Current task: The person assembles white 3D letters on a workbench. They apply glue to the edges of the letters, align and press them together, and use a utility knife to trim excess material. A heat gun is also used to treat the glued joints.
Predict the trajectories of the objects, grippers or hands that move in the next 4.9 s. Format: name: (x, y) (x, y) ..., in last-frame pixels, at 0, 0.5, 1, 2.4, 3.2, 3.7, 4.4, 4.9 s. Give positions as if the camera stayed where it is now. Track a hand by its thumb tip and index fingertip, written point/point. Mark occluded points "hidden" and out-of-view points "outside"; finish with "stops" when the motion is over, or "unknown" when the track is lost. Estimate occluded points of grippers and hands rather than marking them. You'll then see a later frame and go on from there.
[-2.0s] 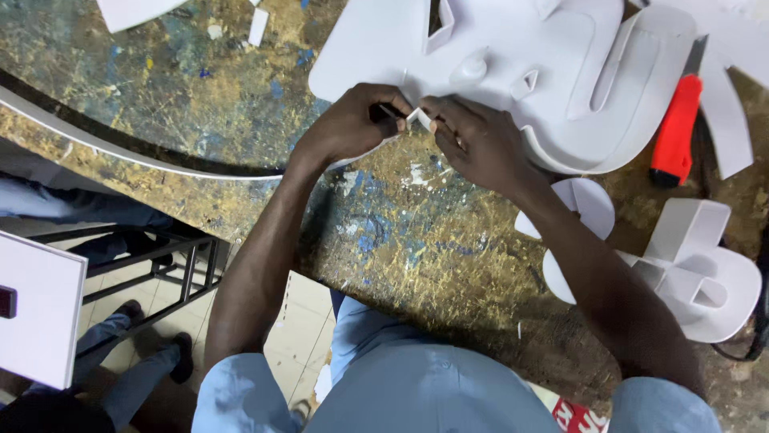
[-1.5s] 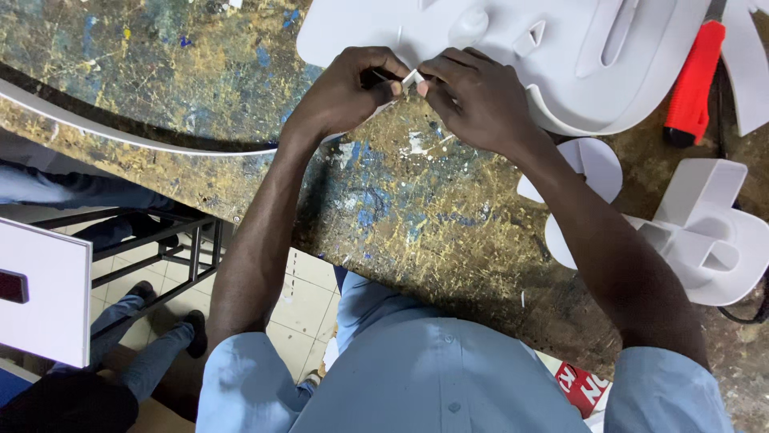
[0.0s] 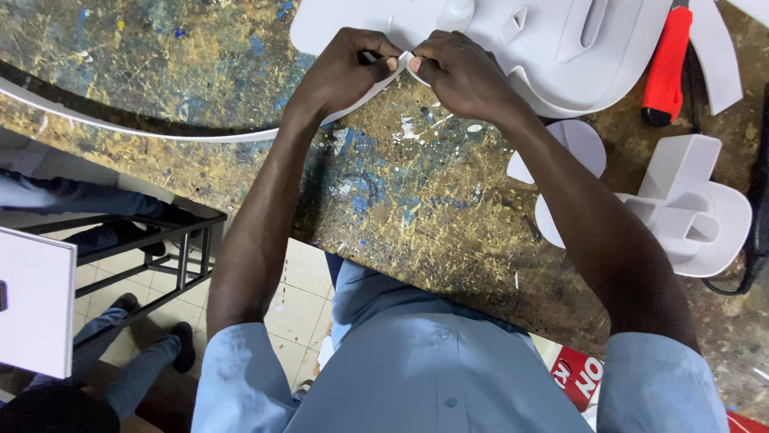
long white plastic strip: (192, 137) (187, 138) (153, 141) (112, 139) (122, 143) (147, 146) (151, 145) (141, 145)
small white glue bottle: (457, 12) (457, 12) (457, 12) (457, 12) (486, 17) (480, 38) (471, 40) (464, 48)
left hand: (400, 59)/(407, 67) (400, 60)/(406, 65) (397, 67)/(403, 63) (392, 69)/(399, 67) (390, 67)/(399, 64) (391, 64)/(393, 75) (390, 63)/(392, 75) (390, 61)/(399, 62)
right hand: (412, 60)/(432, 76) (410, 61)/(432, 77) (410, 60)/(418, 69) (473, 46)/(481, 37) (468, 22)/outside (453, 35)/(479, 42) (444, 39)/(468, 37) (432, 49)/(460, 41)

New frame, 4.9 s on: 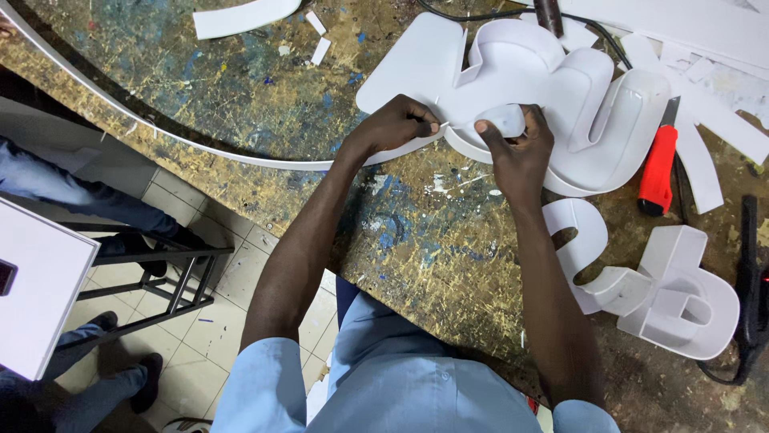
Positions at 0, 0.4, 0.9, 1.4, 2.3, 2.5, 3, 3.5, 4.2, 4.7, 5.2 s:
long white plastic strip: (222, 154) (218, 153) (219, 155) (229, 154) (274, 154) (272, 152) (271, 147) (266, 144) (217, 149) (237, 148) (251, 136)
small white glue bottle: (501, 123) (489, 124) (498, 98) (484, 101) stops
right hand: (477, 118)/(498, 117) (471, 123)/(493, 111) (482, 108)/(496, 80) (463, 137)/(474, 130) (458, 125)/(464, 141) (456, 123)/(464, 141) (457, 121)/(464, 137) (455, 125)/(459, 134) stops

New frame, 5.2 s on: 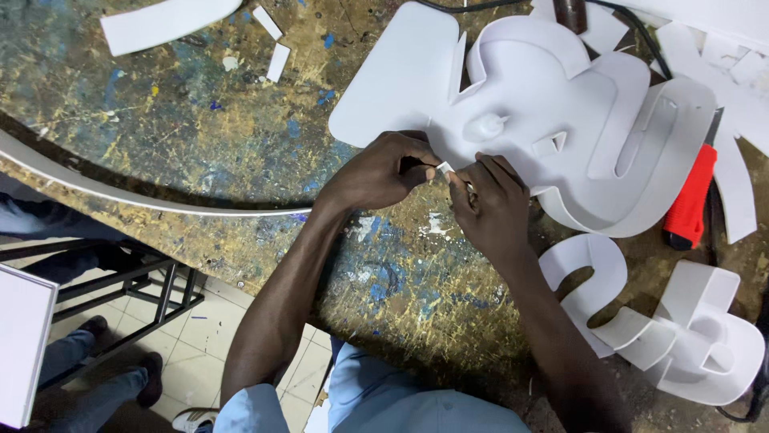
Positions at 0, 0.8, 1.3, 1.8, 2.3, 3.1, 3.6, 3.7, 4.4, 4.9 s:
long white plastic strip: (192, 209) (197, 207) (170, 190) (180, 192) (187, 194) (155, 181) (157, 192) (137, 192) (212, 199) (212, 199)
left hand: (440, 167)/(449, 171) (436, 169)/(446, 167) (425, 130)/(427, 127) (418, 115)/(420, 101) (361, 112)/(362, 103) (414, 185)/(420, 169) (423, 198)/(424, 183) (430, 206)/(432, 185) (578, 352)/(566, 280) (596, 269)/(636, 259)
right hand: (450, 172)/(460, 182) (449, 172)/(459, 183) (450, 176)/(461, 184) (450, 175)/(459, 185) (455, 178)/(462, 186) (461, 184)/(465, 191) (466, 194)/(466, 193) (465, 215)/(467, 209) (549, 250)/(567, 249) (705, 306)/(754, 308)

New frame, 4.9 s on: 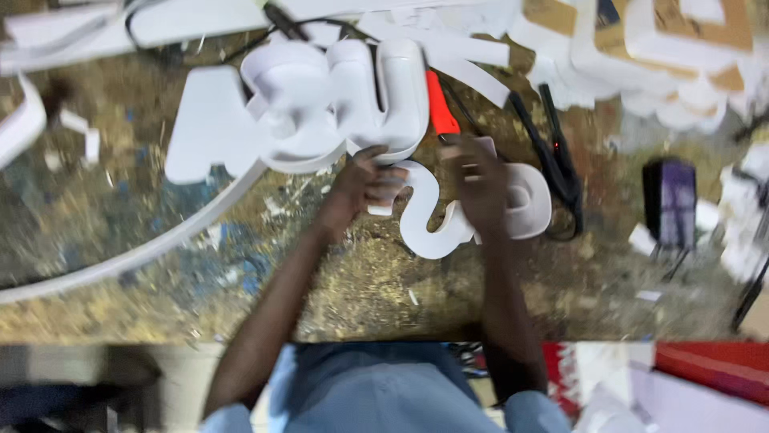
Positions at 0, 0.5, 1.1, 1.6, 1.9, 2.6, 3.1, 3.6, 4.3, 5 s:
long white plastic strip: (108, 265) (108, 265) (108, 265) (108, 265) (108, 265) (108, 265) (108, 265) (108, 265) (88, 303) (120, 309)
black corded flat iron: (555, 162) (549, 147) (399, 132) (303, 173) (303, 133) (321, 141) (378, 179) (347, 138) (251, 115) (233, 102)
small white joined 3D letters: (457, 216) (457, 216) (457, 216) (457, 216) (464, 212) (513, 175) (523, 163) stops
left hand: (351, 159)/(384, 145) (268, 175)/(299, 162) (369, 211)/(375, 178) (314, 191)/(301, 142) (309, 179)/(278, 114) (320, 186)/(303, 113) (370, 216)/(383, 157) (261, 177)/(248, 141) (229, 184)/(217, 133) (246, 202)/(223, 132)
right hand: (476, 164)/(502, 150) (533, 168)/(558, 140) (361, 174)/(344, 144) (334, 213)/(324, 199) (407, 236)/(409, 220) (459, 184)/(462, 171) (381, 210)/(376, 172) (337, 169)/(339, 92) (250, 146)/(231, 71) (251, 135)/(242, 63)

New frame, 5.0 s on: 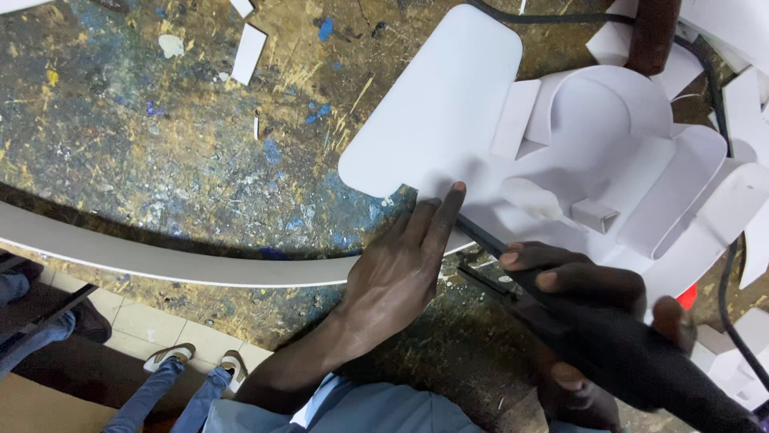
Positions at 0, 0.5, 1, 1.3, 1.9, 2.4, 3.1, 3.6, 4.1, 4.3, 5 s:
long white plastic strip: (204, 272) (184, 269) (162, 279) (130, 283) (94, 288) (129, 263) (121, 248) (133, 253) (119, 238) (122, 219) (109, 204)
black corded flat iron: (589, 331) (679, 340) outside outside outside stops
left hand: (418, 267)/(458, 189) (423, 248)/(446, 231) (447, 254)/(448, 242) (437, 254)/(437, 241) (440, 251)/(442, 231) (432, 252)/(436, 235) (436, 243)/(438, 232) (445, 238)/(448, 229) (432, 233)/(441, 223) (433, 234)/(443, 223) (432, 224)/(438, 217)
right hand: (572, 385)/(667, 302) (732, 416)/outside outside outside (491, 280)/(491, 253) (473, 240)/(469, 228) (475, 238)/(466, 230) (481, 235)/(481, 225) (479, 239)/(479, 228) (476, 235)/(476, 224) (472, 243)/(467, 226)

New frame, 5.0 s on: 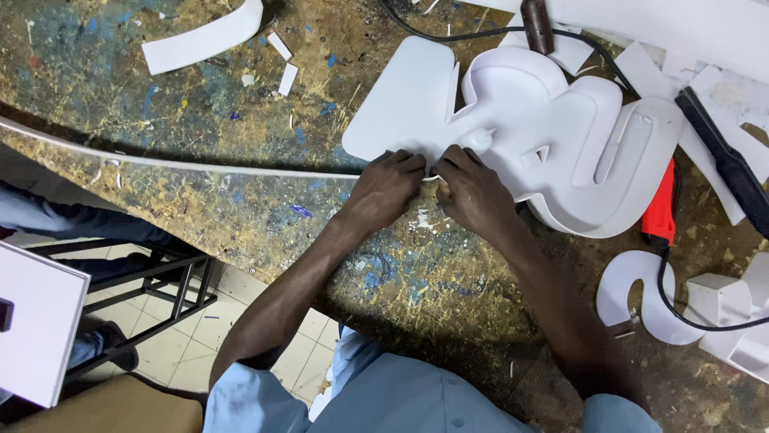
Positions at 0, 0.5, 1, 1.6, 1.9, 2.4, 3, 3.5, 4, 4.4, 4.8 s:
long white plastic strip: (204, 167) (209, 156) (213, 133) (198, 131) (193, 173) (203, 167) (194, 170) (195, 171) (199, 165) (206, 163) (207, 163)
left hand: (417, 189)/(421, 183) (409, 188)/(415, 185) (406, 183)/(415, 182) (403, 183)/(422, 176) (397, 210)/(412, 204) (414, 206)/(414, 201) (419, 206)/(414, 201) (418, 213)/(419, 202) stops
right hand: (444, 192)/(438, 179) (444, 184)/(429, 176) (441, 182)/(424, 173) (443, 181)/(429, 173) (450, 211)/(443, 205) stops

